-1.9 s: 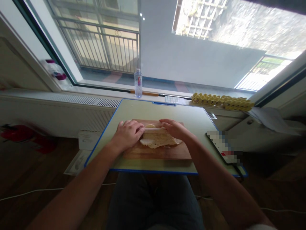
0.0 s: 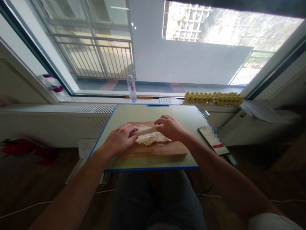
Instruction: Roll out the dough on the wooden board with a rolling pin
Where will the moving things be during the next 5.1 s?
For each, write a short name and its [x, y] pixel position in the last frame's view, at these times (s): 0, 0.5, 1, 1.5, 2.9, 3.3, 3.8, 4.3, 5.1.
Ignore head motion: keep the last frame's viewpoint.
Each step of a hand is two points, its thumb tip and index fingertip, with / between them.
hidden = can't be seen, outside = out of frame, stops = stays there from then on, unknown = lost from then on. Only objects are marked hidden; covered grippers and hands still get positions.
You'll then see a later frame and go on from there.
wooden rolling pin: [143, 132] [151, 134] [156, 143] [154, 139] [152, 134] [154, 139] [156, 138] [155, 133] [157, 144]
left hand: [137, 136]/[140, 132] [145, 129]/[145, 129] [147, 141]/[147, 131] [147, 132]/[145, 124] [150, 126]/[148, 119] [150, 130]/[150, 122] [153, 134]/[153, 124] [151, 126]/[148, 118] [153, 142]/[152, 130]
right hand: [156, 127]/[154, 126] [163, 127]/[163, 128] [165, 145]/[165, 133] [163, 135]/[165, 127] [157, 126]/[160, 118] [158, 129]/[159, 122] [157, 129]/[159, 119] [158, 117]/[160, 112] [159, 132]/[162, 123]

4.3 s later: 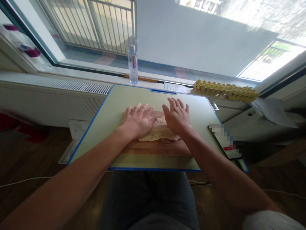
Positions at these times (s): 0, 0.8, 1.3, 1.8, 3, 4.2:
wooden rolling pin: [158, 126] [162, 139] [163, 141] [161, 162] [221, 139] [221, 139]
left hand: [155, 118]/[152, 107] [158, 138]/[156, 122] [158, 139]/[155, 123] [139, 142]/[139, 133] [159, 116]/[154, 116] [146, 110]/[142, 110]
right hand: [165, 107]/[168, 100] [165, 127]/[169, 115] [164, 129]/[168, 117] [176, 158]/[174, 152] [172, 117]/[168, 113] [162, 123]/[168, 122]

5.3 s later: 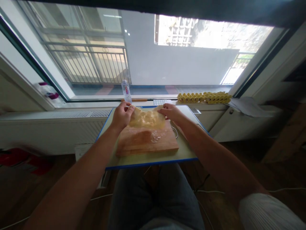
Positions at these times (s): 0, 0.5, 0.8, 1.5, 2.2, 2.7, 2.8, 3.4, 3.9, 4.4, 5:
wooden rolling pin: [183, 128] [183, 128] [183, 128] [183, 128] [183, 128] [183, 128] [183, 128] [184, 128] [156, 125] [143, 131] [145, 136]
sheet of pale dough: [147, 119] [146, 129] [147, 133] [149, 134] [149, 131] stops
left hand: [134, 107]/[132, 107] [133, 143]/[135, 141] [134, 147]/[134, 146] [133, 130]/[133, 129] [146, 133]/[147, 129] [140, 138]/[140, 129] [140, 139]/[139, 129] [136, 142]/[133, 130] [132, 140]/[130, 130] [149, 115]/[148, 112] [143, 122]/[144, 118]
right hand: [159, 111]/[162, 111] [165, 129]/[163, 127] [170, 140]/[167, 140] [160, 123]/[159, 123] [154, 131]/[153, 126] [152, 139]/[155, 129] [152, 140]/[156, 129] [183, 133]/[186, 127] [164, 134]/[163, 132] [150, 146]/[150, 141] [160, 151]/[159, 143]

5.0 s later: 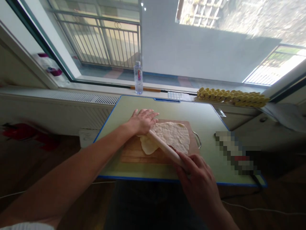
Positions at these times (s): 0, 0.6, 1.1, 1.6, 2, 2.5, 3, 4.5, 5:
wooden rolling pin: [164, 146] [164, 140] [163, 143] [166, 145] [164, 139] [168, 149] [178, 159] [188, 130] [185, 137]
left hand: [156, 120]/[157, 114] [161, 114]/[159, 111] [155, 119]/[155, 113] [151, 123]/[150, 116] [150, 117]/[148, 111] [147, 129]/[147, 119] [143, 142]/[143, 131] [171, 117]/[168, 112] [173, 121]/[171, 113]
right hand: [177, 164]/[176, 153] [184, 153]/[182, 143] [181, 154]/[179, 145] [182, 156]/[182, 148] [182, 131]/[181, 128] [186, 141]/[184, 137] [183, 160]/[184, 151] [183, 122]/[184, 119] [187, 128]/[187, 122]

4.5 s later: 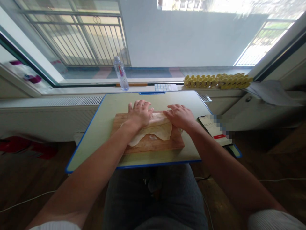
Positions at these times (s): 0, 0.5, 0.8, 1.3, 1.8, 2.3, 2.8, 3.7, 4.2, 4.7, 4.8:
wooden rolling pin: [159, 116] [162, 124] [163, 128] [163, 130] [162, 129] [161, 124] [156, 115] [155, 112] [146, 111] [142, 118] [140, 116]
left hand: [153, 108]/[151, 104] [155, 111]/[154, 105] [157, 117]/[156, 110] [157, 121]/[156, 112] [157, 124]/[156, 113] [152, 115]/[149, 109] [152, 120]/[149, 109] [153, 112]/[148, 104] [140, 115]/[137, 115] [134, 116]/[131, 108] [133, 112]/[131, 107]
right hand: [165, 111]/[168, 109] [169, 116]/[170, 111] [171, 122]/[172, 114] [172, 125]/[173, 118] [169, 128]/[173, 117] [166, 126]/[172, 114] [159, 109]/[167, 103] [160, 100]/[164, 101] [157, 102]/[159, 109] [147, 105]/[148, 106] [146, 103]/[147, 104]

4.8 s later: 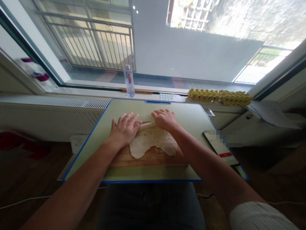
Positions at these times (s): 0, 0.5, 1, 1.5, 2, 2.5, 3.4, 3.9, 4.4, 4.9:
wooden rolling pin: [145, 126] [150, 133] [145, 123] [147, 128] [150, 131] [149, 139] [150, 139] [148, 141] [143, 149] [137, 155]
left hand: [140, 122]/[137, 115] [146, 144]/[143, 129] [142, 119]/[141, 115] [142, 131]/[144, 124] [145, 136]/[143, 125] [145, 156]/[142, 136] [142, 147]/[140, 133] [139, 128]/[140, 120] [130, 141]/[134, 129] [125, 155]/[127, 138]
right hand: [153, 113]/[153, 114] [158, 126]/[162, 118] [148, 109]/[152, 106] [156, 129]/[153, 124] [156, 138]/[157, 126] [156, 155]/[158, 139] [160, 145]/[160, 135] [158, 153]/[157, 142] [155, 166]/[152, 150] [152, 172]/[147, 159]

